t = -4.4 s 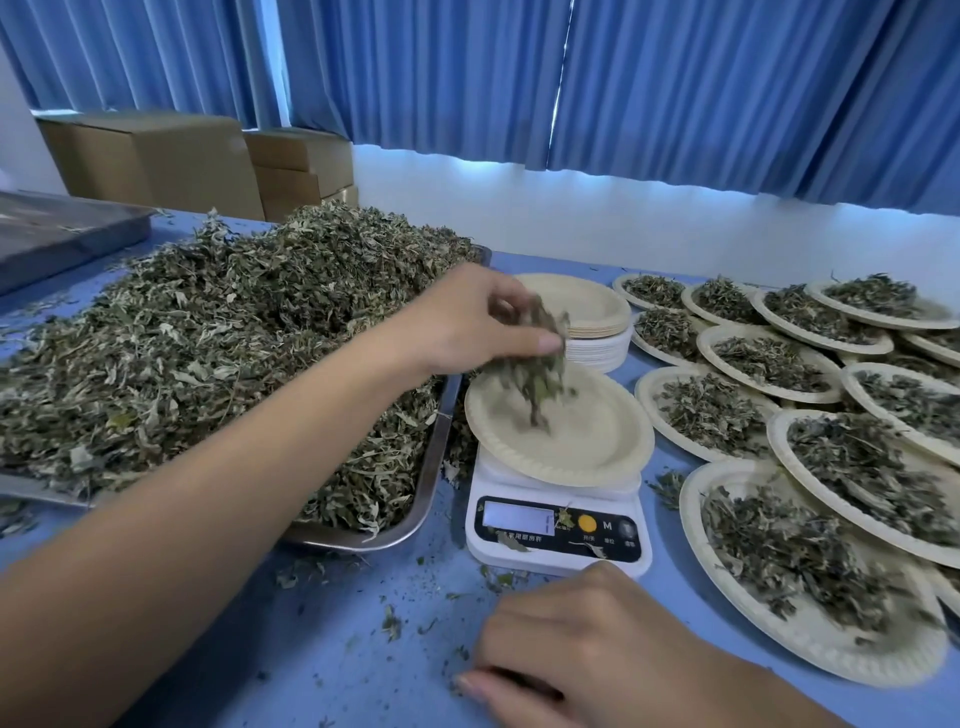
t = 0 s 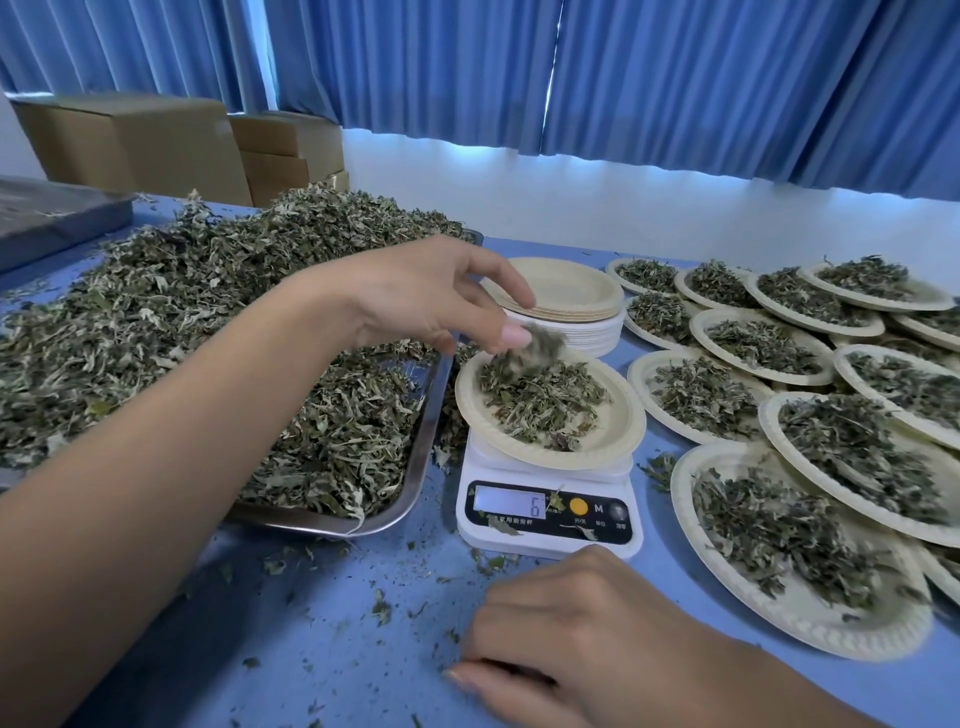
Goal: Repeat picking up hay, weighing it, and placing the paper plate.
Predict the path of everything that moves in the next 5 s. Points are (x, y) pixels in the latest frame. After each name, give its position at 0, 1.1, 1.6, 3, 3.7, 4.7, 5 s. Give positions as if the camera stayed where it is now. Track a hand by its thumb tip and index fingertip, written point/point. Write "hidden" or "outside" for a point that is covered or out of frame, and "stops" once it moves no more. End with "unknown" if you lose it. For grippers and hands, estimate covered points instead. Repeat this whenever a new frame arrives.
paper plate: (550, 407) (550, 407) (550, 407) (949, 368) (900, 338) stops
handful of hay: (540, 399) (540, 399) (540, 399) (938, 352) (896, 340) hidden hidden

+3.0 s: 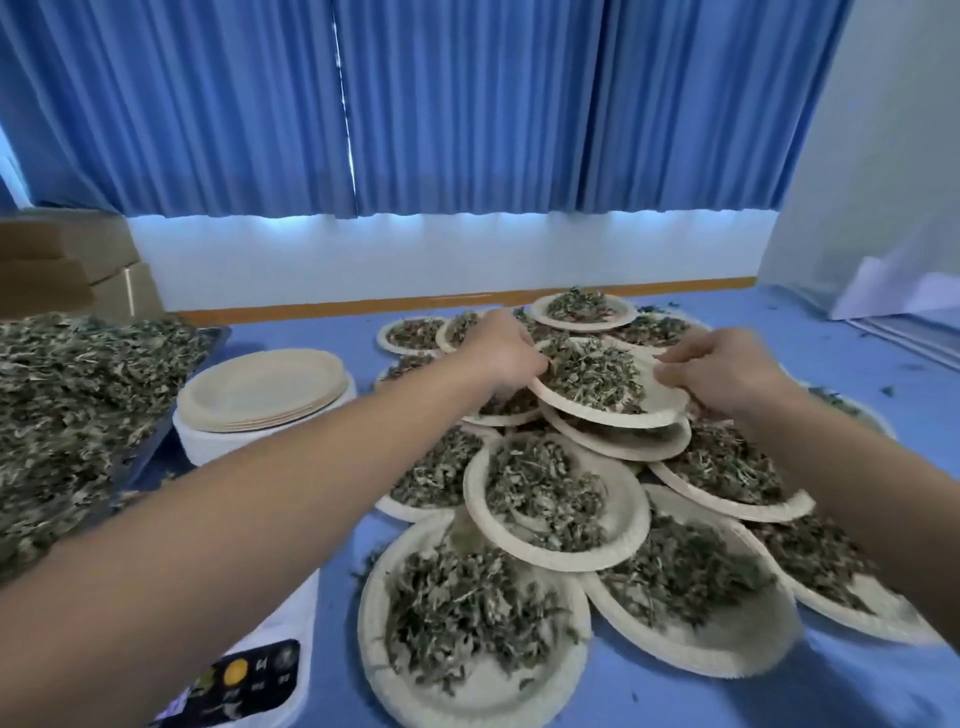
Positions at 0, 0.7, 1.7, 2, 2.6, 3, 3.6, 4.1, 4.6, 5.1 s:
paper plate: (607, 384) (592, 358) stops
paper plate: (262, 386) (262, 386) (254, 386) (254, 387) (250, 388) (250, 389) (167, 499) (99, 592) stops
left hand: (536, 362)/(533, 367) (513, 341)/(515, 347) (227, 408)/(241, 415) (231, 411)/(247, 411) (228, 418)/(243, 413) (229, 414)/(241, 413) (87, 424)/(105, 428) outside/(71, 526) outside/(68, 494) outside/(34, 406)
right hand: (654, 370)/(661, 367) (642, 321)/(629, 325) (243, 411)/(250, 423) (250, 410)/(259, 422) (237, 410)/(258, 420) (239, 404)/(272, 400) (299, 529)/(265, 538) outside outside outside

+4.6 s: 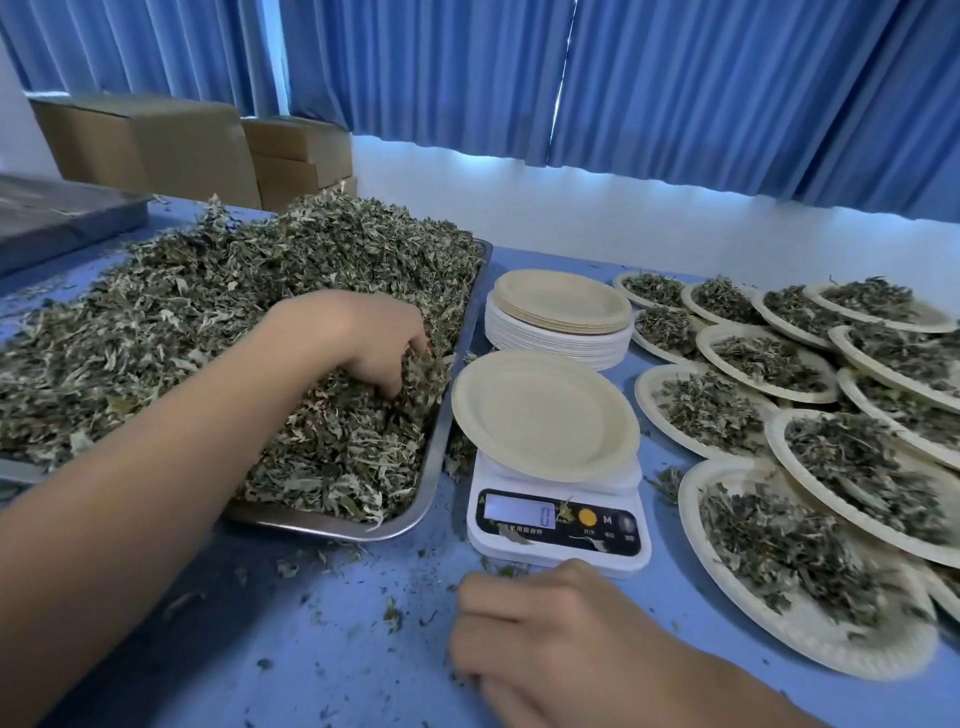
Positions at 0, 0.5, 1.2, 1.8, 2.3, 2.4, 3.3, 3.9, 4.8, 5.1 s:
handful of hay: hidden hidden hidden (437, 302) (558, 371) (567, 388) (555, 399) stops
left hand: (397, 386)/(427, 342) (368, 306)/(425, 267) (392, 314)/(443, 276) (411, 304)/(441, 250) (558, 382)/(578, 343) (547, 393)/(577, 356) (406, 386)/(399, 362) (531, 282)/(500, 315) (444, 353)/(439, 358) (561, 375)/(558, 341)
right hand: (506, 639)/(490, 673) (503, 642)/(486, 685) (500, 649)/(478, 692) (500, 651)/(476, 691) (497, 650)/(485, 689) (500, 651)/(484, 685) (509, 653)/(474, 692) stops

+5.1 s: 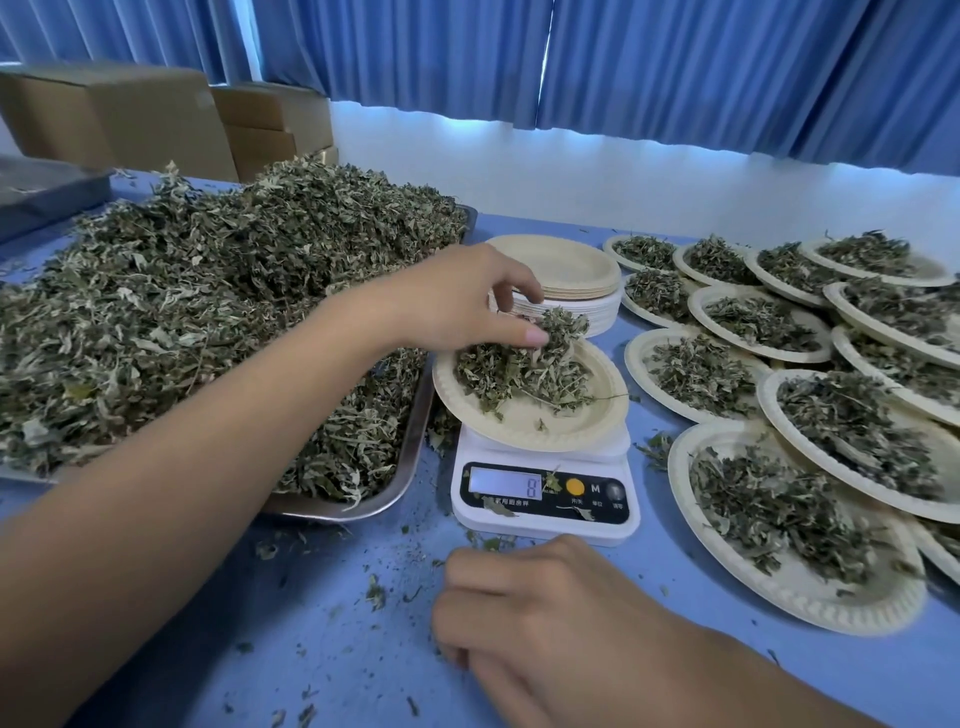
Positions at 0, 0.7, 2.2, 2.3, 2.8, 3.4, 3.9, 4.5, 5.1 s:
paper plate: (531, 384) (531, 384) (531, 384) (531, 384) (531, 384) (531, 384) (626, 381) outside (954, 267)
handful of hay: (537, 365) (537, 365) (537, 365) (537, 365) (537, 365) (537, 365) (656, 361) outside outside
left hand: (546, 342)/(543, 308) (526, 280)/(537, 274) (492, 346)/(494, 326) (499, 358)/(504, 338) (487, 301)/(497, 298) (475, 304)/(456, 315) (554, 350)/(526, 328) (854, 270)/(824, 268) (859, 246)/(851, 243)
right hand: (493, 629)/(461, 661) (491, 630)/(459, 664) (493, 630)/(461, 669) (493, 631)/(461, 669) (495, 634)/(463, 672) (646, 354)/(637, 359) (682, 361)/(699, 356) outside outside

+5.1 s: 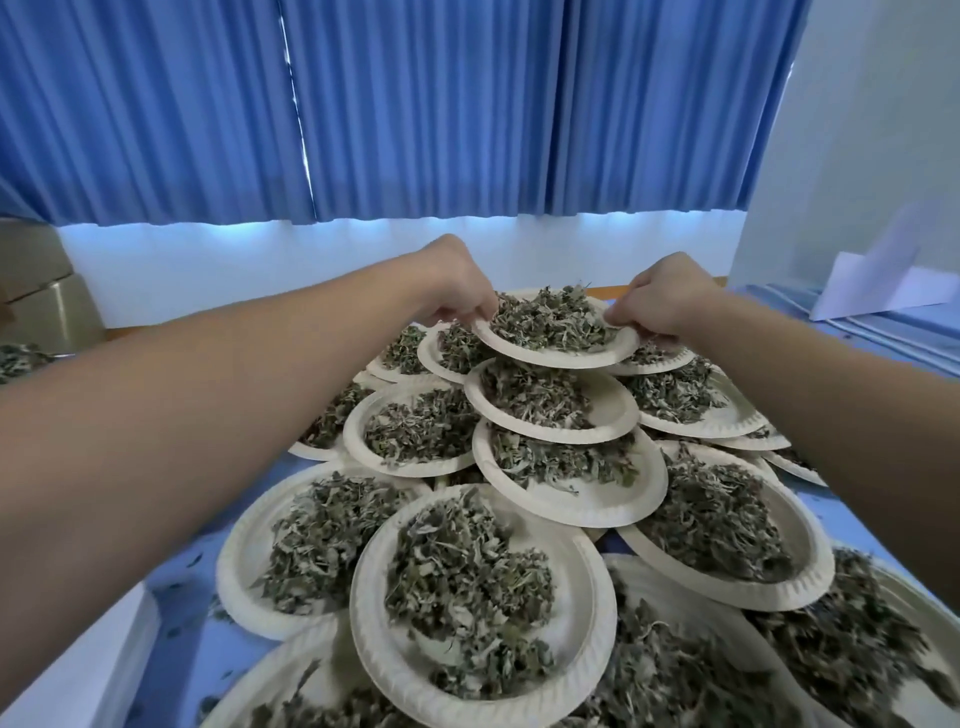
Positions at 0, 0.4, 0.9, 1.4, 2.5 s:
paper plate: (555, 329) (469, 341) (308, 316) (237, 366) (108, 386)
paper plate: (69, 442) (69, 442) (69, 442) (69, 442) (40, 444)
handful of hay: (550, 320) (466, 329) (305, 306) (234, 359) (106, 381)
left hand: (484, 321)/(479, 318) (400, 327)/(395, 324) (243, 308)/(246, 302) (176, 357)/(171, 359) outside/(38, 487)
right hand: (606, 318)/(623, 318) (531, 326)/(553, 327) (369, 307)/(383, 284) (287, 355)/(303, 336) (46, 485)/(35, 498)

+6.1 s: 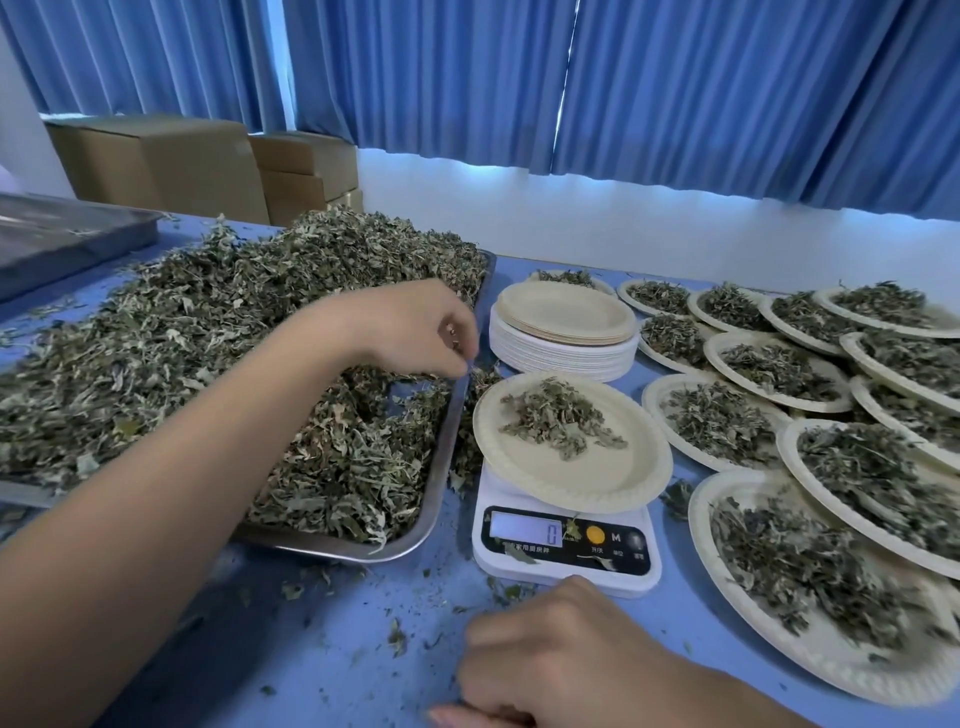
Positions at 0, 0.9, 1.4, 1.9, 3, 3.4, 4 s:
handful of hay: hidden (429, 372) (466, 325) (545, 413) stops
left hand: (470, 367)/(478, 359) (427, 376)/(441, 342) (476, 328)/(474, 307) (437, 396)/(466, 343) (435, 375)/(437, 364) (457, 344)/(454, 330) (492, 349)/(489, 348)
right hand: (450, 673)/(477, 690) (427, 665)/(512, 697) (427, 670)/(506, 701) (425, 669)/(512, 699) (429, 673)/(516, 703) (425, 670)/(508, 700) (429, 672)/(515, 705)

